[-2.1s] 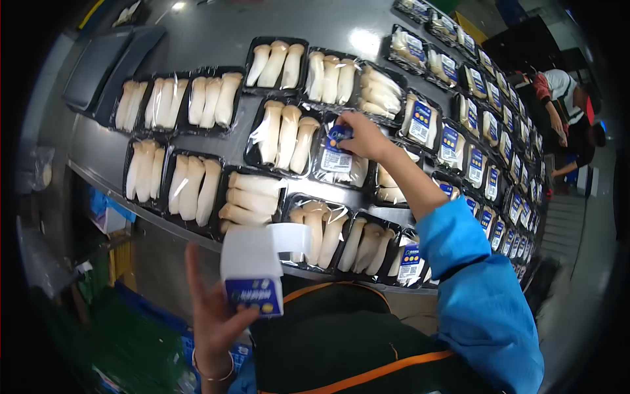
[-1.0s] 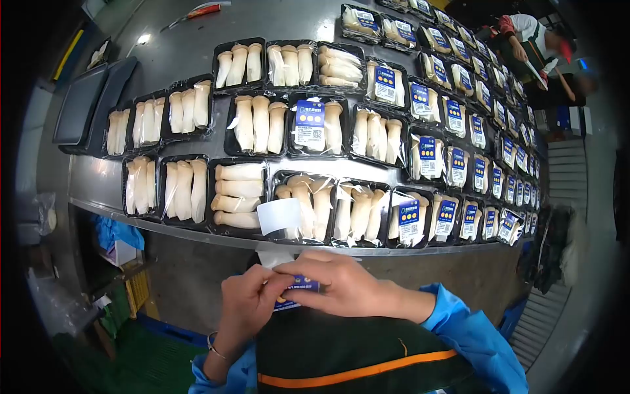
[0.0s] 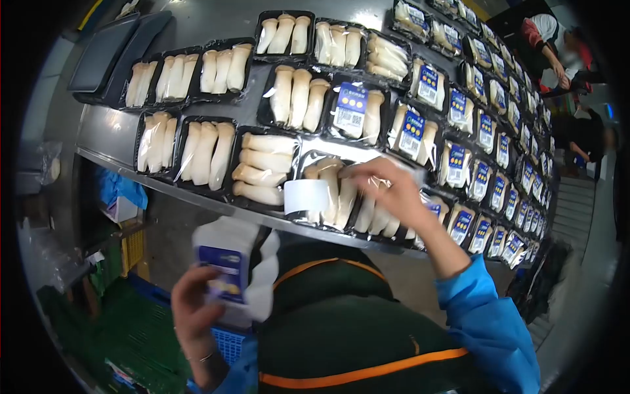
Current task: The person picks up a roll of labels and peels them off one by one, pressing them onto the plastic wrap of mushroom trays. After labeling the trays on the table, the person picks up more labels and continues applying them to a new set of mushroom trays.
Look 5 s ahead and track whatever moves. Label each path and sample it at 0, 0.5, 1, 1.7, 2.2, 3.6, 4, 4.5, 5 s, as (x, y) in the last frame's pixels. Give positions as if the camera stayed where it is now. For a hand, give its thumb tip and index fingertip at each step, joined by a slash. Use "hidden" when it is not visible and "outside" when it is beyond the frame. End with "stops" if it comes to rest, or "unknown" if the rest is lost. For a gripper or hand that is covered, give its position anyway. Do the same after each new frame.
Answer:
strip of labels on white backing: (231, 268) (254, 271) (255, 279) (258, 297) (283, 285) (249, 269) (275, 280) (231, 250) (175, 279)
blue and white label: (306, 196) (307, 197) (297, 199) (314, 218) (406, 224) (379, 210) stops
blue and white label: hidden hidden hidden hidden (287, 280) (326, 190) stops
blue and white label: hidden hidden hidden hidden hidden (240, 283) (274, 289) (255, 171) (240, 192)
left hand: (219, 308)/(203, 266) (248, 274)/(246, 259) (243, 271)/(245, 272) (253, 306)/(252, 297) (273, 280)/(274, 277) (242, 293)/(235, 259) (257, 276)/(257, 261) (228, 276)/(228, 275) (177, 302)/(171, 292)
right hand: (366, 176)/(364, 164) (335, 207)/(320, 195) (296, 217)/(297, 189) (341, 220)/(337, 212) (420, 224)/(427, 210) (315, 211)/(327, 174) (275, 290)/(278, 274) (276, 156)/(279, 146) (251, 181)/(235, 178)

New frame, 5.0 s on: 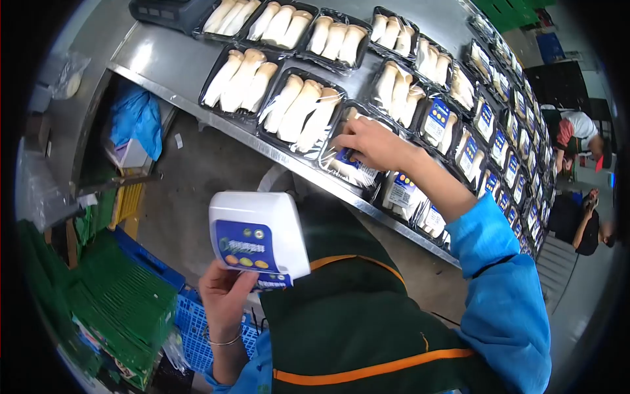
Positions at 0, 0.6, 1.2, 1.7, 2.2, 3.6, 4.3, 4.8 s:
strip of labels on white backing: (258, 241) (316, 214) (221, 139) (275, 126) (388, 119) (399, 109) (379, 124) (368, 133)
wrapped black mushroom tray: (358, 150) (358, 150) (360, 147) (428, 190) (431, 193) stops
wrapped black mushroom tray: (463, 89) (463, 89) (463, 89) (463, 89) (463, 89) (489, 130) (485, 147) (485, 147)
blue and white label: (349, 161) (383, 135) (360, 153) (430, 185) (434, 192) stops
blue and white label: hidden hidden hidden (265, 170) (346, 154) (436, 62) stops
blue and white label: hidden hidden hidden hidden hidden (389, 116) (497, 124) (547, 135)
left hand: (253, 272)/(247, 258) (325, 249)/(310, 218) (213, 164)/(208, 117) (259, 133)/(278, 111) (371, 132)/(357, 129) (388, 101)/(390, 87) (394, 107)/(392, 106) (366, 122)/(341, 116)
right hand: (356, 154)/(340, 146) (348, 213)/(338, 201) (368, 110)/(371, 104) (455, 206)/(465, 207) (445, 107)/(442, 84) (509, 147)/(508, 150) (457, 134)/(446, 127) (559, 150)/(560, 143)

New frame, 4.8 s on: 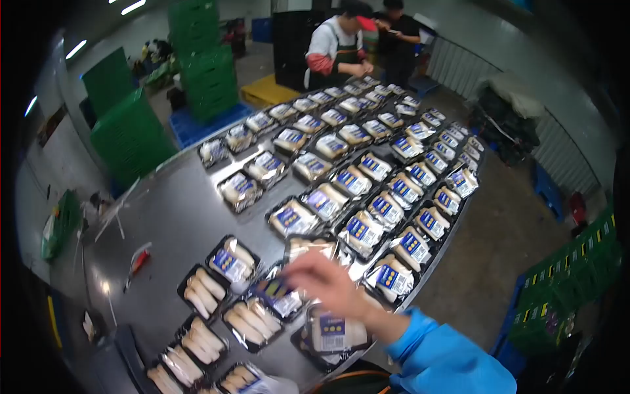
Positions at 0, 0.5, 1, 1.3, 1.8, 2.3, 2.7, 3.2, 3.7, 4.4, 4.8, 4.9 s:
strip of labels on white backing: (268, 385) outside outside outside outside outside outside outside outside outside outside outside
blue and white label: (277, 289) (305, 253) stops
blue and white label: hidden outside outside outside outside (246, 320) stops
blue and white label: hidden hidden hidden hidden hidden outside outside outside (242, 391) stops
left hand: (259, 392)/outside outside/(235, 390) outside/(241, 393) outside outside outside outside outside outside outside outside outside
right hand: (292, 280)/(286, 271) (302, 246)/(296, 241) (308, 258)/(314, 237) (272, 319)/(269, 301) (224, 393)/(220, 391) (247, 325)/(234, 310) outside outside (235, 393)/(210, 384) outside outside outside

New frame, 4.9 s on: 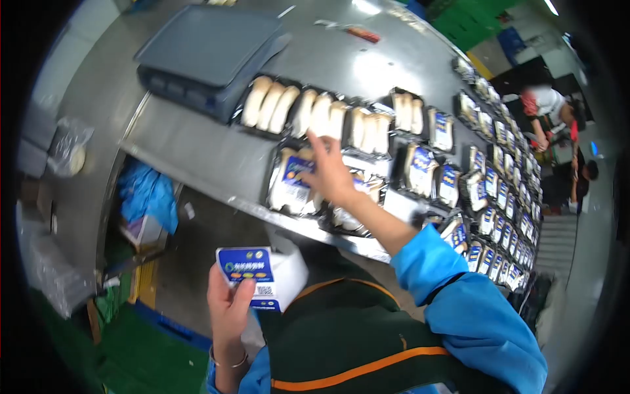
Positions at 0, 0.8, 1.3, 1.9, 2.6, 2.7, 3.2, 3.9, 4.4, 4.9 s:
strip of labels on white backing: (256, 278) (375, 199) (395, 164) (388, 159) (326, 154) (334, 149) (319, 157) (270, 172) (237, 239) (223, 246)
blue and white label: (246, 273) (450, 97) (410, 110) stops
blue and white label: hidden (361, 200) (372, 177) (372, 173) (370, 126) stops
blue and white label: hidden hidden hidden (351, 210) (319, 166) (326, 164) (317, 180) (319, 112) stops
blue and white label: hidden hidden hidden hidden hidden hidden hidden (272, 173) (268, 105) (262, 100)
left hand: (250, 279)/(237, 257) (373, 205)/(366, 188) (394, 164)/(386, 147) (384, 169)/(378, 144) (329, 151)/(323, 127) (333, 143)/(330, 126) (333, 170)/(324, 130) (263, 152)/(262, 160) (231, 242)/(229, 252) (212, 245)/(213, 248)
right hand: (304, 173)/(311, 142) (468, 91)/(467, 84) (418, 104)/(426, 89) (412, 137)/(406, 126) (365, 130)/(355, 105) (347, 146)/(343, 127) (348, 150)/(340, 138) (321, 116)/(328, 88) (282, 81)/(282, 76) (239, 138)/(247, 111)

